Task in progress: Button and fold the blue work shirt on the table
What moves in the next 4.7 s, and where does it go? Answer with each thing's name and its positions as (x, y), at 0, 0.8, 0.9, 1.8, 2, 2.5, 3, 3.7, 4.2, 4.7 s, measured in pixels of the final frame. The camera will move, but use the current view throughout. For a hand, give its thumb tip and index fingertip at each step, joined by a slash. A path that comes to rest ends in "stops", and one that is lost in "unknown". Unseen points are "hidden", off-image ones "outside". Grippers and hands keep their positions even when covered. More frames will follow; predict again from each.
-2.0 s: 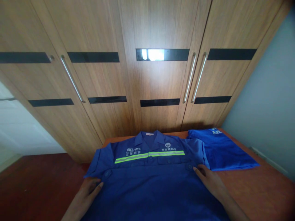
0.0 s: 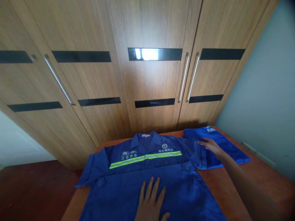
blue work shirt with reflective stripe: (147, 183) (142, 182) (142, 182) (145, 182) (144, 182) (146, 184) (148, 185) (150, 184) (150, 180) (151, 175)
left hand: (165, 215)/(166, 188) (164, 214)/(166, 189) (164, 214)/(166, 188) (94, 160)/(92, 165) (87, 164)/(86, 166) (101, 165)/(104, 159) (127, 191)/(128, 174) (129, 163)/(127, 154) (126, 154)/(126, 147) (123, 146)/(121, 149)

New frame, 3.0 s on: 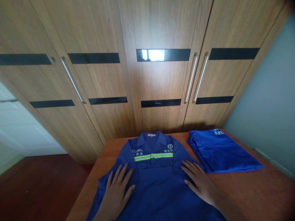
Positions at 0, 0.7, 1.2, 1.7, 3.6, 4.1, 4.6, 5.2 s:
blue work shirt with reflective stripe: (152, 183) (154, 182) (154, 178) (155, 173) (154, 190) stops
left hand: (132, 186)/(133, 170) (134, 160)/(133, 152) (132, 151)/(131, 145) (129, 144)/(127, 146) (121, 212)/(129, 200) (138, 215)/(148, 206) (152, 213)/(156, 200) (159, 194)/(159, 174)
right hand: (186, 181)/(180, 167) (175, 152)/(173, 145) (176, 146)/(174, 142) (174, 142)/(173, 144) (194, 204)/(182, 192) (189, 210)/(171, 202) (177, 211)/(167, 198) (166, 181)/(162, 168)

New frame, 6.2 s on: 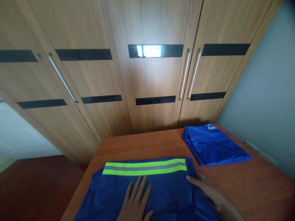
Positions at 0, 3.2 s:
blue work shirt with reflective stripe: (145, 192) (138, 190)
right hand: (189, 175)/(182, 173) (147, 192)/(144, 173)

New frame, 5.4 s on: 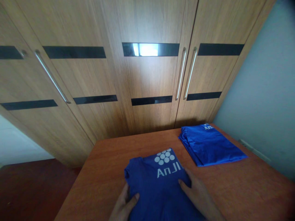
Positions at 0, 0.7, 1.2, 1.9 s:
blue work shirt with reflective stripe: (159, 187) (209, 144) (202, 147) (200, 148)
right hand: (181, 178)/(180, 168) (224, 139)/(225, 136) (218, 144)/(219, 142) (189, 147)/(191, 138)

